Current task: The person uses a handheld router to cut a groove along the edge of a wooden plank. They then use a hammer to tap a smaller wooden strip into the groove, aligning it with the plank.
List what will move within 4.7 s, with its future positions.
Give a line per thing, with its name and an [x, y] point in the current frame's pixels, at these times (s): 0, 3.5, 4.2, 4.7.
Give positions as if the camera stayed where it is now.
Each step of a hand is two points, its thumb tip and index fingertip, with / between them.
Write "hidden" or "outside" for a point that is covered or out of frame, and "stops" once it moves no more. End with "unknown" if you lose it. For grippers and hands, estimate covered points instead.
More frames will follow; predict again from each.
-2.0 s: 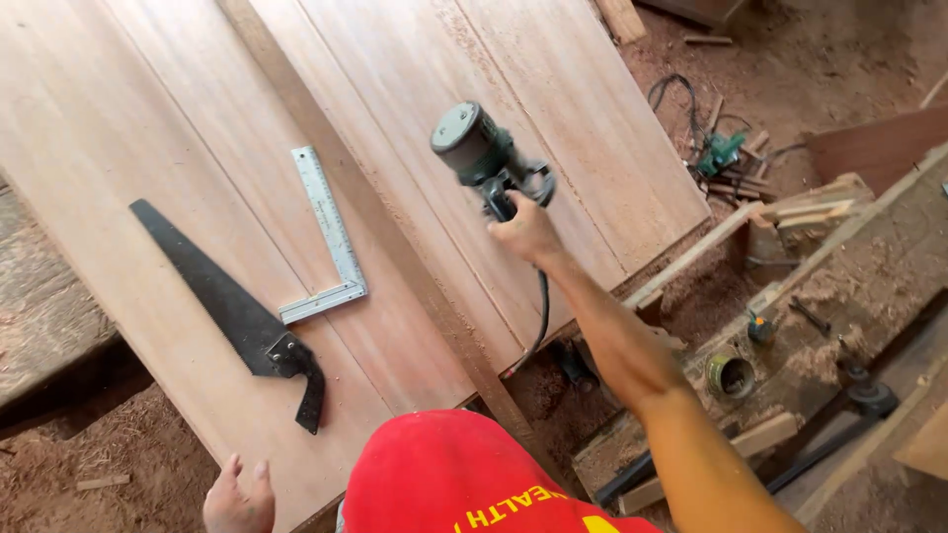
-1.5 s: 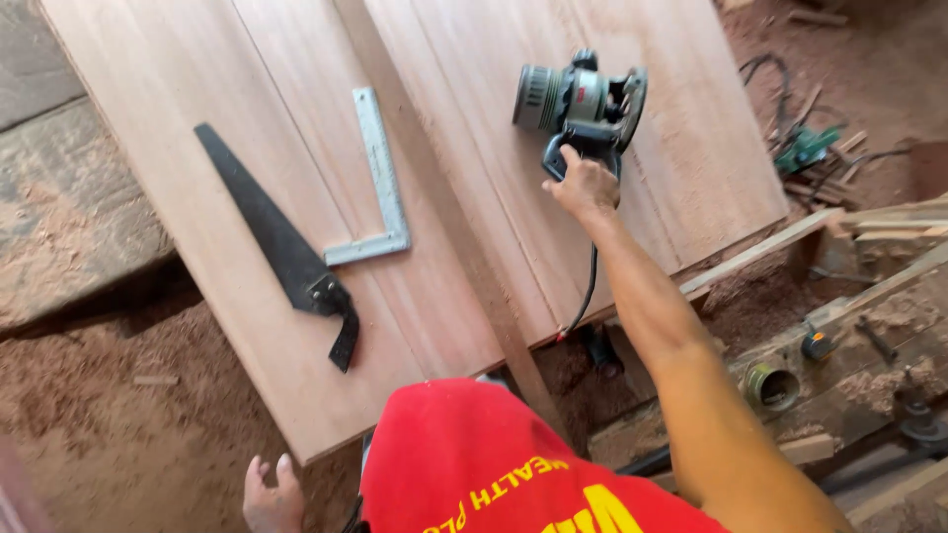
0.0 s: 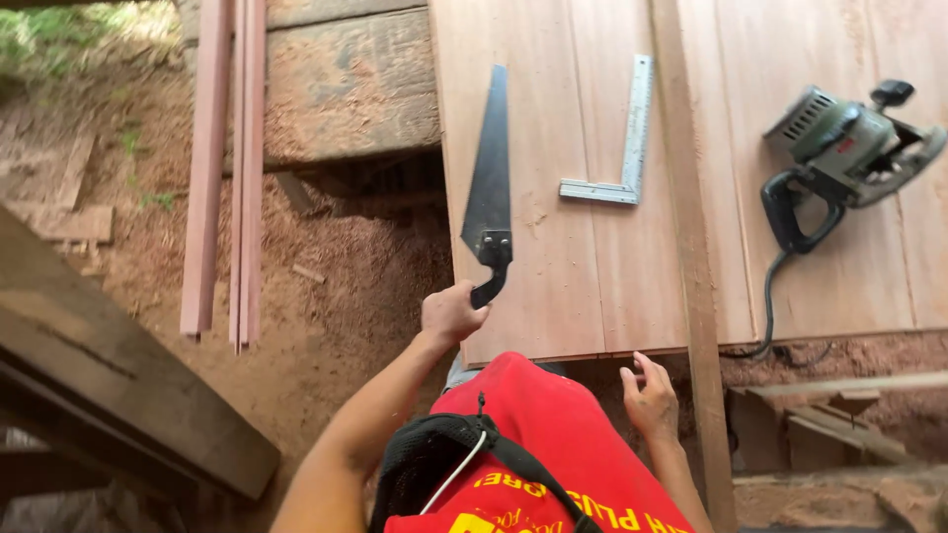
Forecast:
hand saw with black handle: [490, 192] [299, 73] stops
left hand: [488, 305]/[472, 296] [247, 319]/[252, 305] [401, 314]/[415, 298] [476, 324]/[466, 315]
right hand: [625, 370]/[637, 353] [367, 195]/[367, 189] [456, 404]/[463, 402] outside

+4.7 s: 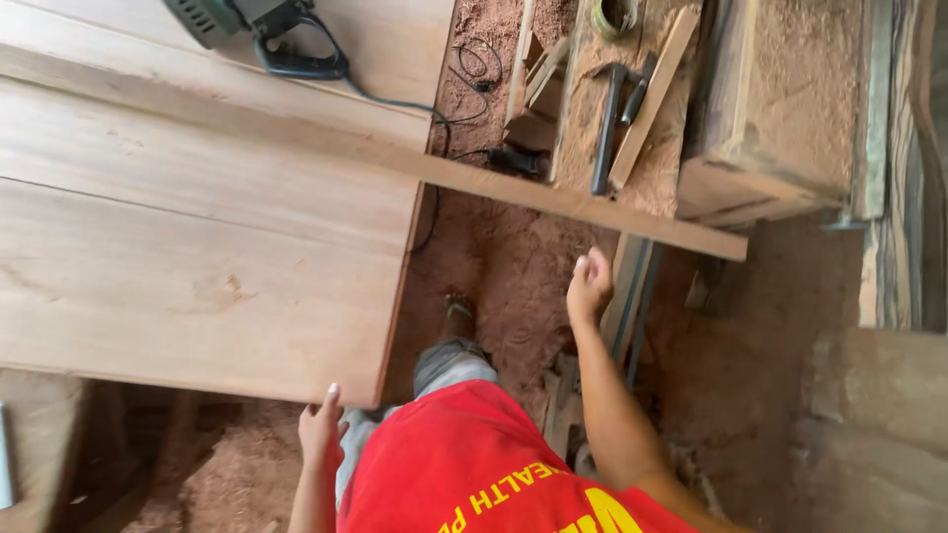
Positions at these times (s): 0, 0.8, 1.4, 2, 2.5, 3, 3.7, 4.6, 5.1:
black claw hammer: [607, 121] [601, 122] [617, 106] [439, 219] [376, 284] [477, 227] [362, 214] [283, 295] [283, 295]
long thin wooden strip: [326, 142] [326, 142] [326, 142] [326, 142] [326, 142] [326, 142] [326, 142] [312, 159] [309, 151]
left hand: [334, 388]/[328, 392] [345, 374]/[335, 392] [346, 374]/[337, 392] [348, 375]/[335, 398] [350, 377]/[342, 400] [348, 379]/[340, 402] [370, 233]/[356, 227] [416, 218]/[341, 191] [419, 222]/[341, 196]
right hand: [583, 258]/[593, 249] [574, 185]/[603, 163] [610, 137]/[613, 134] [518, 235]/[486, 198] [455, 323]/[411, 284] [508, 173]/[512, 155] [430, 149]/[424, 135] [500, 215]/[506, 195] [503, 203]/[512, 189]

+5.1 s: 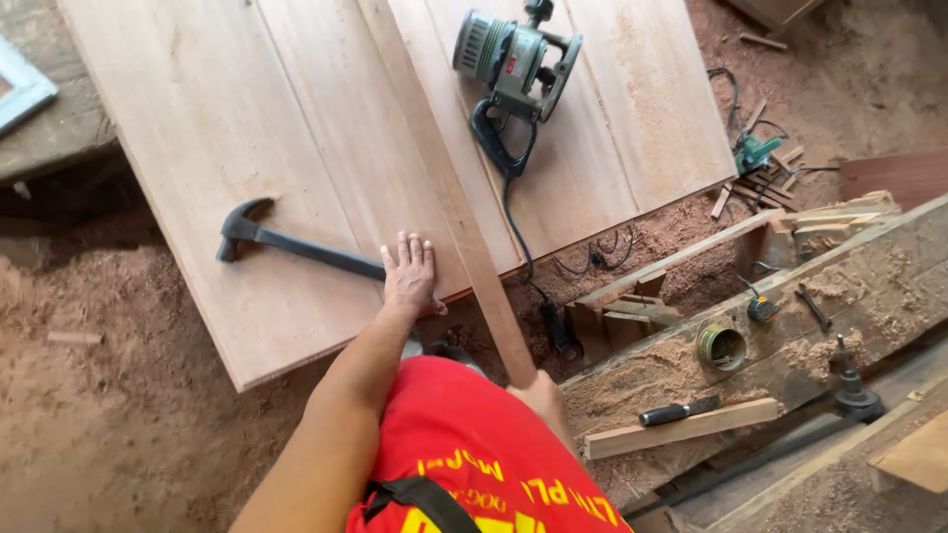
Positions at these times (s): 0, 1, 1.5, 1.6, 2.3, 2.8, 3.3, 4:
black claw hammer: [301, 249] [301, 249] [301, 249] [301, 249] [301, 249] [333, 270] [405, 225] [420, 230]
long thin wooden strip: [447, 185] [290, 89] [198, 170] [201, 190] [206, 246] [12, 94] [20, 64] [81, 105]
left hand: [444, 320]/[423, 243] [391, 160]/[429, 196] [302, 235]/[357, 249] [290, 237]/[349, 255] [279, 259]/[290, 268] [248, 274]/[249, 271] [249, 283]/[237, 290] [283, 276]/[269, 285]

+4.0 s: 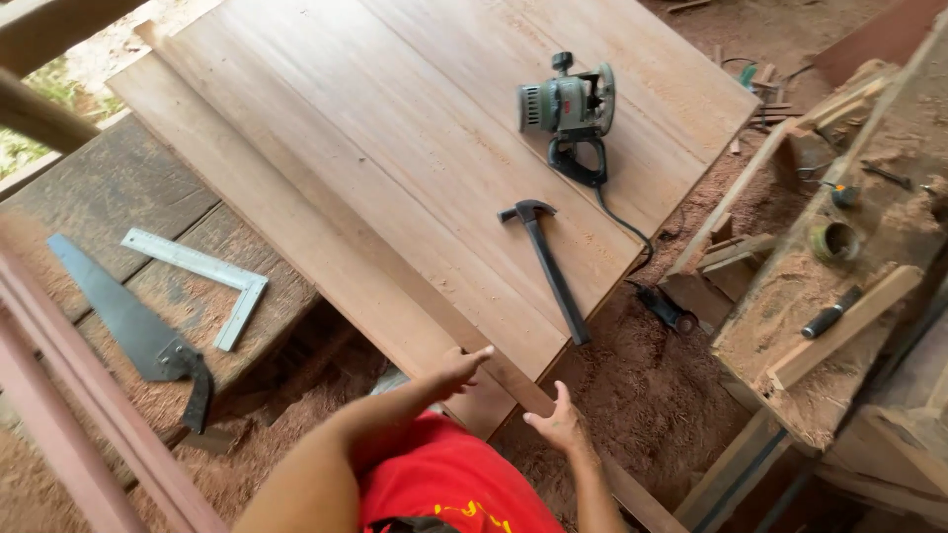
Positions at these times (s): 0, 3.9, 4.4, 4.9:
long thin wooden strip: [378, 259] [320, 195] [317, 195] [332, 209]
left hand: [485, 340]/[470, 356] [325, 176]/[267, 156] stops

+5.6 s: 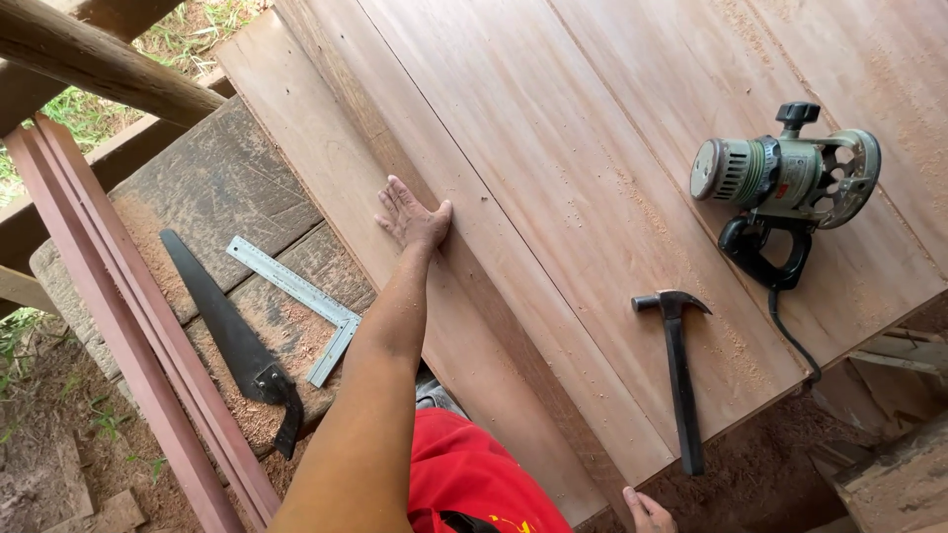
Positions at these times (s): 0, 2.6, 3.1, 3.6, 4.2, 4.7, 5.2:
black claw hammer: [680, 378] [680, 378] [680, 373] [580, 410] [562, 301] [568, 309] [568, 307]
long thin wooden strip: [449, 252] hidden [507, 319] [478, 258] [446, 212] [444, 204] [442, 203]
right hand: [626, 483]/[629, 503] [683, 419]/[719, 408] [658, 410]/[670, 414] [559, 428]/[568, 435] [547, 344]/[558, 340] [554, 351]/[565, 352] [555, 351]/[566, 347]

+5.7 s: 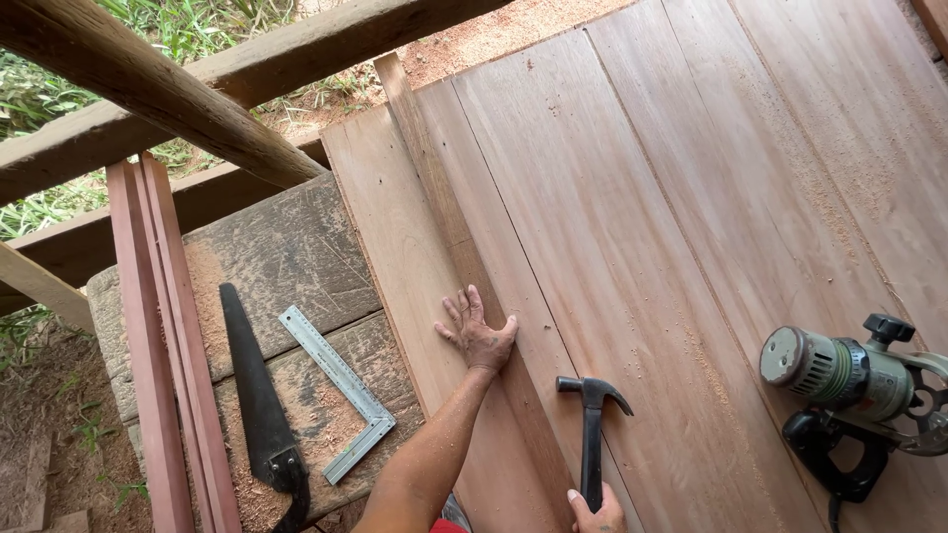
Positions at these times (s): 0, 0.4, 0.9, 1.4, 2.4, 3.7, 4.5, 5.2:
black claw hammer: [591, 441] [591, 441] [592, 440] [505, 251] [438, 202] [476, 176] [458, 196] [467, 224]
long thin wooden strip: [484, 311] [483, 311] [476, 295] [469, 279] [466, 273] [468, 272] [471, 271] [470, 282]
right hand: [572, 491]/[584, 486] [572, 491]/[584, 484] [574, 487]/[588, 476] [508, 319]/[513, 315] [459, 252]/[472, 253] [482, 243]/[483, 253] [476, 242]/[487, 247] [487, 268]/[504, 270]

